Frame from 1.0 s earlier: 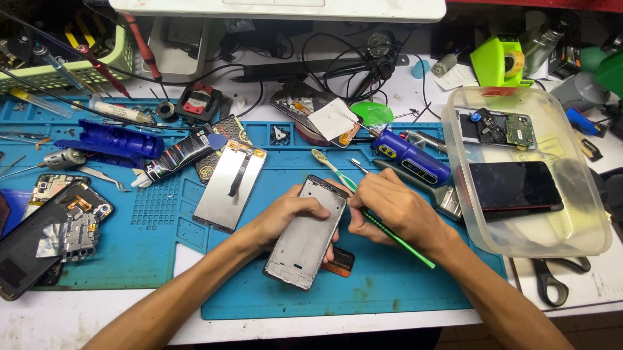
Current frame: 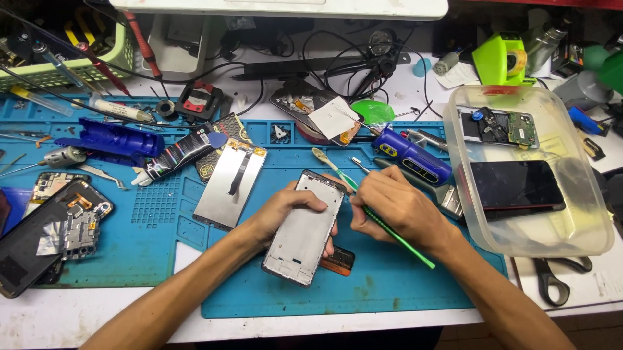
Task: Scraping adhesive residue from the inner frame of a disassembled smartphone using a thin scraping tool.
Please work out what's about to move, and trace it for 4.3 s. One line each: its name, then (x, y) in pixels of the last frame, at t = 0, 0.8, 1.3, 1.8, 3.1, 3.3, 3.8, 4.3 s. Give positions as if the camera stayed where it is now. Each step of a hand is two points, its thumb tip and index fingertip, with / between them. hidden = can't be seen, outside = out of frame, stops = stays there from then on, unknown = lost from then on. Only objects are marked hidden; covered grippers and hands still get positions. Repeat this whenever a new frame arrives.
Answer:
silver smartphone inner frame: (304, 228) (305, 231) (306, 230) (306, 227) (318, 216) (321, 218) (319, 221) (315, 215)
thin green-handled scraping tool: (392, 233) (389, 232) (380, 226) (400, 232) (383, 213) (376, 218) (368, 218) (383, 209)
left hand: (330, 207)/(331, 191) (335, 211)/(334, 193) (340, 215)/(336, 196) (332, 206)/(332, 190) (337, 187)/(338, 178) (332, 187)/(334, 166) (326, 191)/(330, 168) (322, 192)/(327, 165)
right hand: (350, 200)/(360, 210) (341, 200)/(352, 207) (341, 201)/(349, 207) (350, 199)/(361, 207) (349, 188)/(351, 186) (344, 190)/(345, 189) (337, 193)/(343, 195) (346, 184)/(347, 180)

